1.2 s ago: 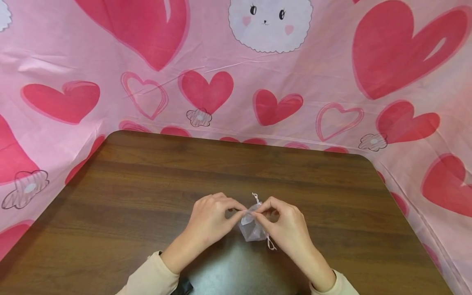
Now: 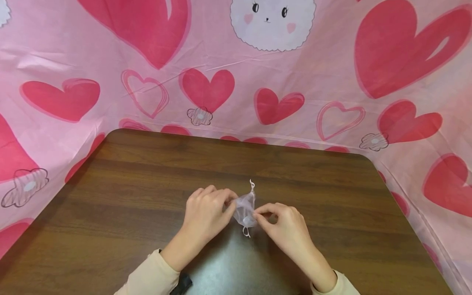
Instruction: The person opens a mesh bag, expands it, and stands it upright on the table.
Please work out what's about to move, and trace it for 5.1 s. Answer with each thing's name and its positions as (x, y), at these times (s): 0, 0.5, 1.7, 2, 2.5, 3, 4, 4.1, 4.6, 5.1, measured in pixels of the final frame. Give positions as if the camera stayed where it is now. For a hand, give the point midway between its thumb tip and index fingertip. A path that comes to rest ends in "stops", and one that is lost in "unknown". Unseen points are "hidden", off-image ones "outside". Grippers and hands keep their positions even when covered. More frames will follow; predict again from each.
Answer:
left hand: (232, 201) (235, 206) (238, 208) (237, 206) (232, 202) (232, 203) (236, 207) (235, 207) (238, 207) (241, 209)

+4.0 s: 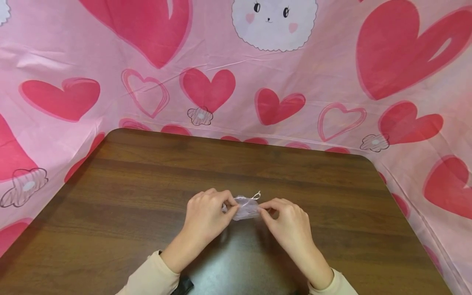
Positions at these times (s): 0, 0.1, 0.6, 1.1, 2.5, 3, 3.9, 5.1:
small white mesh drawstring bag: (246, 208) (246, 208) (247, 207) (246, 218) (249, 212) (246, 217) (247, 204) (243, 204)
left hand: (236, 208) (236, 208) (238, 208) (242, 209) (244, 208) (243, 203) (238, 199) (238, 195)

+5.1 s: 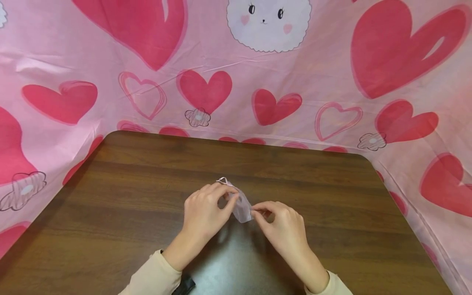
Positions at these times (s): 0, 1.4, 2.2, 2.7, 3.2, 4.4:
small white mesh drawstring bag: (240, 205) (244, 201) (244, 206) (242, 216) stops
left hand: (236, 196) (230, 195) (222, 197) (228, 202) (231, 206) (235, 211)
right hand: (252, 214) (262, 200) (260, 204) (254, 213) (251, 215) (247, 210)

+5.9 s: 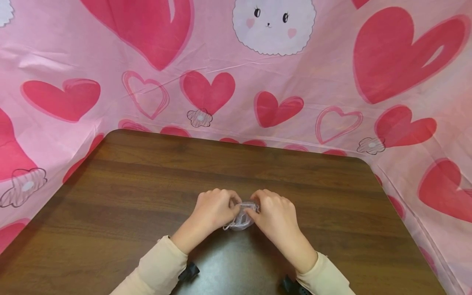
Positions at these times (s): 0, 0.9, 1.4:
right hand: (249, 208) (260, 211) (257, 207)

